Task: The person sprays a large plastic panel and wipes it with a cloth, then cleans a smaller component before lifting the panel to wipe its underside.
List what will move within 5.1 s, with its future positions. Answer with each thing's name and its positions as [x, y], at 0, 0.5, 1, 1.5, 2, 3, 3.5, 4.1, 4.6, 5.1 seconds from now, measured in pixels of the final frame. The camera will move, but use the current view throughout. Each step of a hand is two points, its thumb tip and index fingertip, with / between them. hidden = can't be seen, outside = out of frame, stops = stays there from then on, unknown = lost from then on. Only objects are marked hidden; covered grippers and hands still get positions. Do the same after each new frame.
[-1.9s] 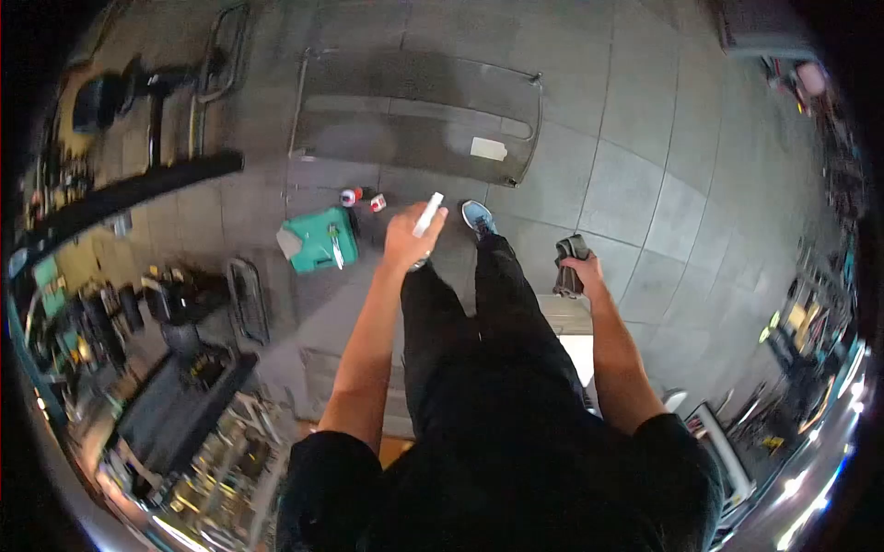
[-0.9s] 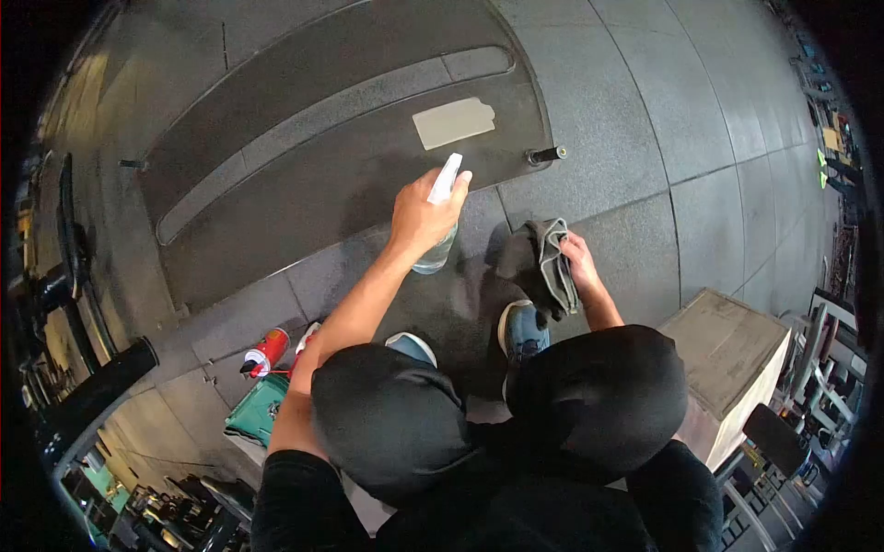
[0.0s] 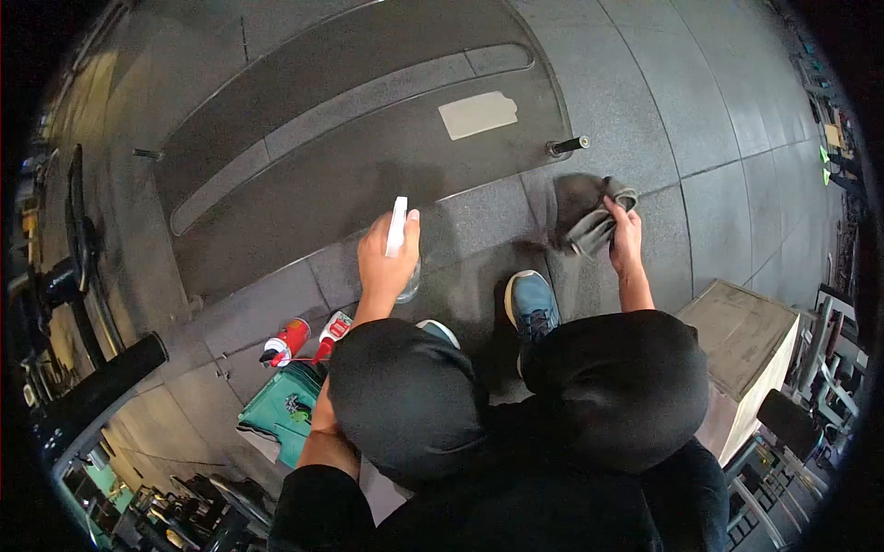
clear spray bottle with white trigger: [402, 255] [487, 257] [394, 286] [395, 293] stops
gray cleaning cloth: [591, 215] [625, 204] [502, 130] [523, 85] [451, 106] [491, 98] [391, 160] [392, 159] [512, 138] [369, 202]
left hand: [414, 216]/[406, 227] [505, 247]/[494, 245] [406, 272]/[391, 267] [303, 256]/[294, 216] [323, 255]/[317, 216] [328, 253]/[320, 214] stops
right hand: [609, 202]/[605, 197] [652, 200]/[647, 196] [507, 153]/[493, 120] [523, 106]/[529, 80] [436, 122]/[438, 89] [461, 103]/[486, 76] [392, 197]/[365, 166] [377, 199]/[356, 161] [513, 163]/[508, 128] [369, 246]/[349, 218]

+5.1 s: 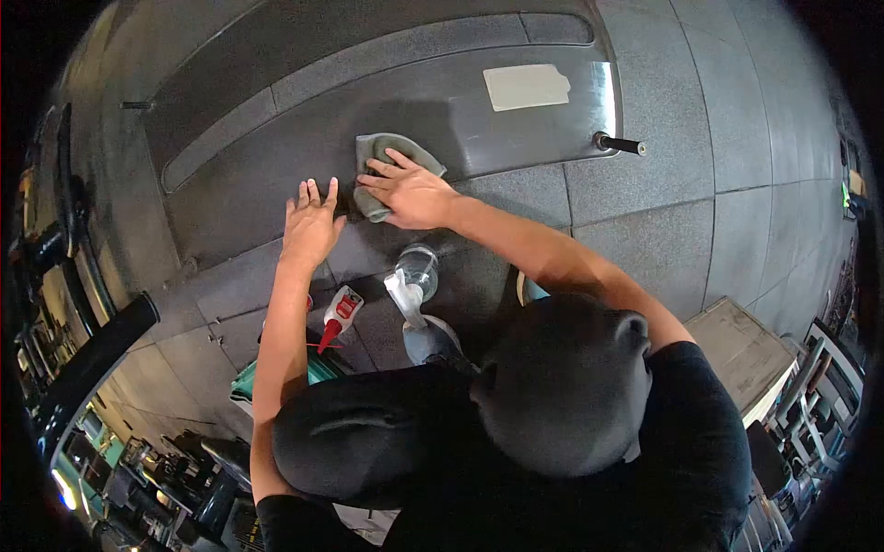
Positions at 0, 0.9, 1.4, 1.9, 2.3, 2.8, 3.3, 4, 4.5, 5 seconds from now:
gray cleaning cloth: [392, 171] [402, 189] [574, 149] [515, 163] [579, 77] [558, 108] [551, 101] [581, 24] [464, 78] [442, 68]
right hand: [388, 221]/[367, 187] [390, 228]/[383, 203] [567, 167]/[567, 140] [499, 200]/[491, 162] [568, 77]/[586, 59] [543, 127]/[566, 92] [553, 114]/[561, 93] [584, 21]/[588, 11] [449, 102]/[444, 70] [449, 93]/[423, 70]

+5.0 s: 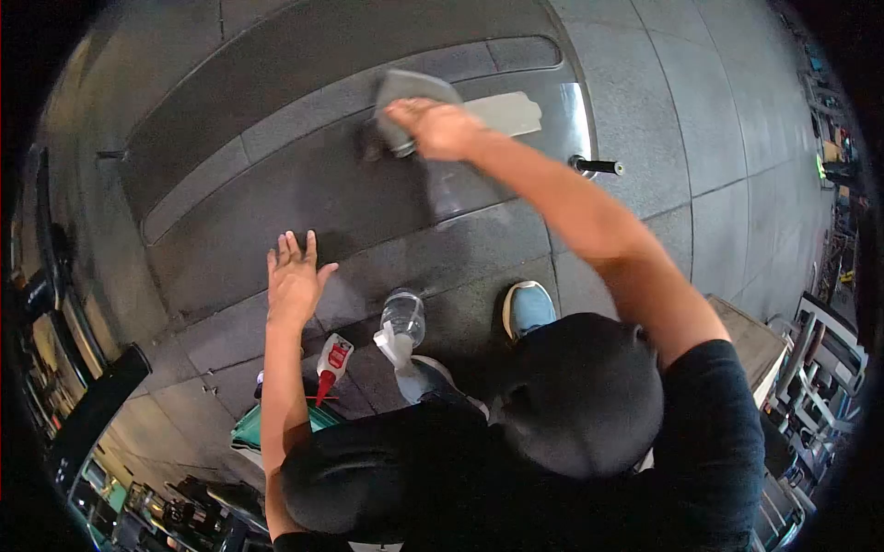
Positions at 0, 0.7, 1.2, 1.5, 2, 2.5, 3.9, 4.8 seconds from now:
clear spray bottle with white trigger: [401, 322] [401, 322] [401, 322] [401, 322] [401, 322] [401, 322] [475, 310] [532, 245]
gray cleaning cloth: [412, 108] [589, 151] [581, 132] [605, 138] [596, 193] [573, 183] [547, 225] [603, 245]
left hand: [333, 267]/[308, 235] [334, 265]/[306, 234] [333, 264]/[306, 232] [333, 263]/[307, 233] [334, 265]/[307, 234] [333, 264]/[305, 234] [520, 304]/[512, 284] [578, 247]/[569, 239]
right hand: [420, 133]/[392, 111] [593, 137]/[602, 140] [604, 154]/[585, 119] [625, 164]/[628, 144] [576, 212]/[582, 191] [565, 213]/[565, 183] [586, 223]/[562, 215] [635, 247]/[624, 236]

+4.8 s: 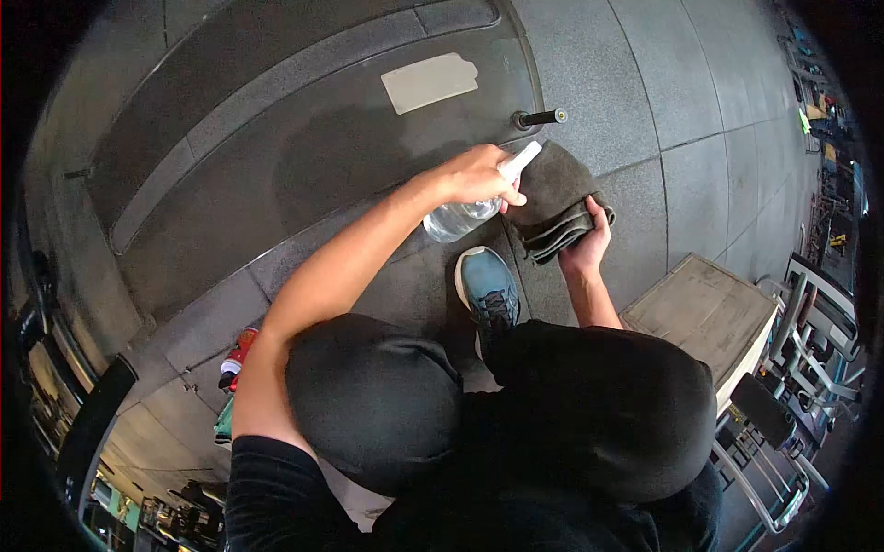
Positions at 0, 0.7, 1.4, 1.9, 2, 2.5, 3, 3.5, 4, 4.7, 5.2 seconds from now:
clear spray bottle with white trigger: [472, 207] [441, 255] [430, 243] stops
gray cleaning cloth: [555, 201] [533, 154] [516, 134] [510, 142] [511, 143] [517, 154] [516, 148] [512, 139] [521, 151] [516, 146] [510, 141]
left hand: [518, 203]/[509, 196] [468, 268]/[462, 209] [371, 202]/[376, 173] stops
right hand: [591, 201]/[579, 191] [538, 172]/[555, 124] [536, 122]/[558, 114] [527, 136]/[540, 123] [527, 139]/[539, 123] [544, 140]/[528, 112] [539, 132]/[545, 111] [533, 126]/[548, 123] [542, 131]/[536, 112] [530, 131]/[535, 111] [527, 125]/[544, 114]

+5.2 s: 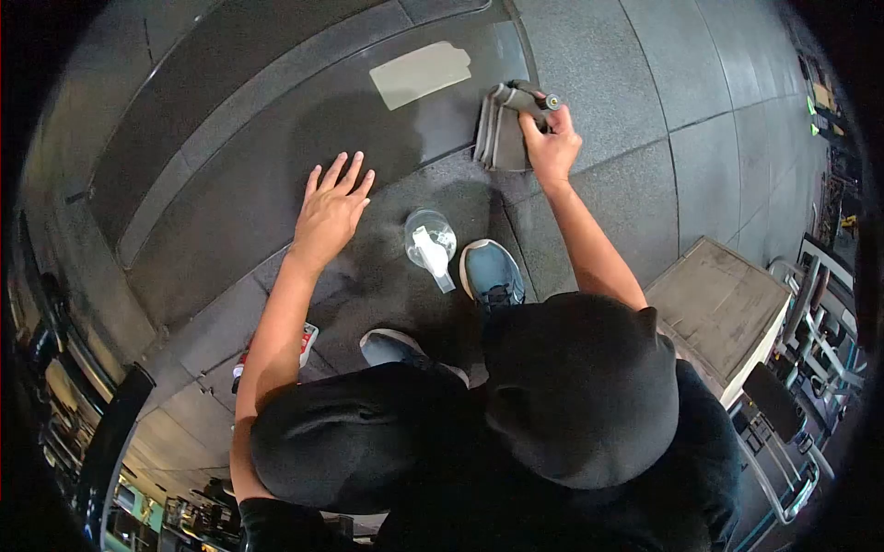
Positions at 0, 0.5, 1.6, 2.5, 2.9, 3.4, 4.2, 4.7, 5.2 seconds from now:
gray cleaning cloth: [508, 130] [528, 140] [321, 246] [419, 146] [290, 158] [249, 198] [373, 116] [374, 111] [390, 92]
red aerosol can with straw: [242, 366] [242, 366] [242, 366] [242, 366] [242, 366] [242, 366] [251, 363] [302, 500] [366, 470]
left hand: [366, 202]/[371, 175] [365, 203]/[371, 175] [282, 250]/[276, 250] [261, 271]/[256, 266] [260, 269]/[257, 265] [266, 276]/[261, 267] [253, 370]/[238, 379] [307, 504]/[302, 516] [366, 473]/[364, 484]
right hand: [525, 112]/[542, 100] [547, 121]/[538, 97] [299, 250]/[283, 240] [419, 124]/[400, 99] [269, 152]/[247, 143] [235, 170]/[215, 171] [367, 88]/[350, 71] [370, 84]/[362, 67] [362, 35]/[344, 33]

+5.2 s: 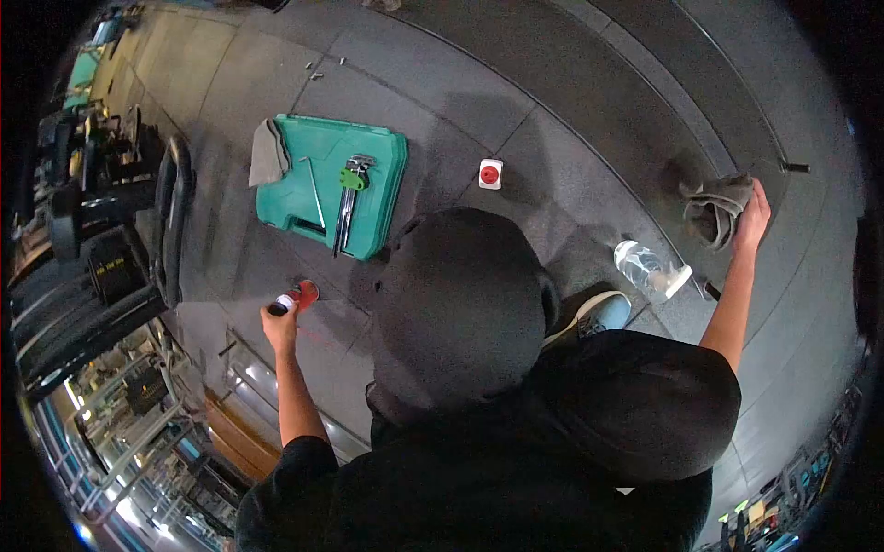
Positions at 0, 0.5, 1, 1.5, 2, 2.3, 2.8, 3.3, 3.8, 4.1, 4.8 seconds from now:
clear spray bottle with white trigger: [648, 269] [648, 269] [648, 270] [647, 270] [632, 239] [553, 160] [492, 145] [462, 114] [467, 104] [457, 93] [428, 69]
gray cleaning cloth: [717, 210] [696, 318] [657, 317] [644, 316] [632, 288] [584, 224] [527, 212] [648, 181] [665, 194] [655, 194] [668, 207]
small white bottle with red nozzle: [490, 174] [490, 174] [343, 180] [259, 276] [268, 275] stops
left hand: [296, 302]/[275, 306] [476, 211]/[463, 153] [379, 180]/[353, 155] [264, 271]/[260, 271] [238, 316]/[233, 310] [368, 191]/[350, 156] [515, 127]/[519, 123] [498, 81]/[479, 90] [499, 72]/[479, 81] [488, 64]/[467, 76] [451, 31]/[435, 47]
right hand: [750, 191]/[746, 176] [695, 299]/[711, 267] [658, 303]/[680, 268] [637, 295]/[677, 250] [629, 249]/[639, 226] [551, 173]/[557, 146] [501, 166]/[504, 148] [656, 164]/[651, 166] [679, 152]/[679, 162] [670, 151]/[672, 163] [690, 180]/[689, 183]

